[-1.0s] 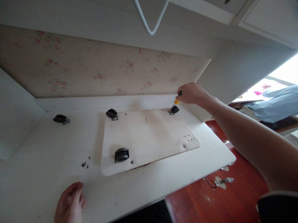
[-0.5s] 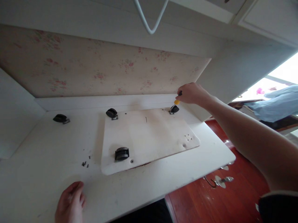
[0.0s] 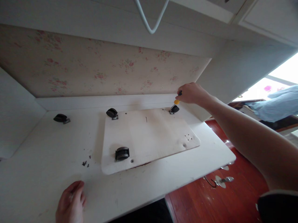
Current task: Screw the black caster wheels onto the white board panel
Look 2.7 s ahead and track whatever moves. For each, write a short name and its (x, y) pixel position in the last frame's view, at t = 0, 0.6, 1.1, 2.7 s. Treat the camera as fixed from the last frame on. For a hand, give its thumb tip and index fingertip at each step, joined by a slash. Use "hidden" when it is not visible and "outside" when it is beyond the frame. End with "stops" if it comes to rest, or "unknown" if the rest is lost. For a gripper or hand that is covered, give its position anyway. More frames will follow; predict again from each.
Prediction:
right hand: (178, 97)/(178, 96) (177, 97)/(178, 96) (178, 97)/(180, 96) (183, 98)/(188, 103)

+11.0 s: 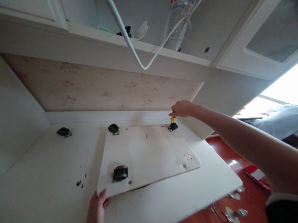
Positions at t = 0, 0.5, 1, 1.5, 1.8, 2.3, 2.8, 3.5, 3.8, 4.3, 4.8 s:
right hand: (170, 115)/(175, 114) (176, 121)/(177, 115) (174, 120)/(175, 112) (175, 119)/(175, 118) (173, 118)/(175, 115) (176, 119)/(173, 114) (172, 117)/(176, 115) (177, 116)/(182, 114) (175, 116)/(180, 114) (175, 113)/(182, 114) (176, 118)/(180, 114)

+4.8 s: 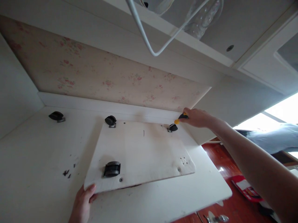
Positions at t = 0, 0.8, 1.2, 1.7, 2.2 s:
yellow and black screwdriver: (177, 121) (176, 119) (179, 122) (180, 124) (197, 139)
left hand: (94, 183)/(96, 179) (96, 183)/(96, 179) (96, 183)/(96, 181) (97, 183)/(98, 181) (97, 182)/(93, 187)
right hand: (178, 119)/(183, 115) (177, 117)/(179, 112) (183, 122)/(186, 117) (184, 123)/(187, 119) (208, 146)/(208, 149)

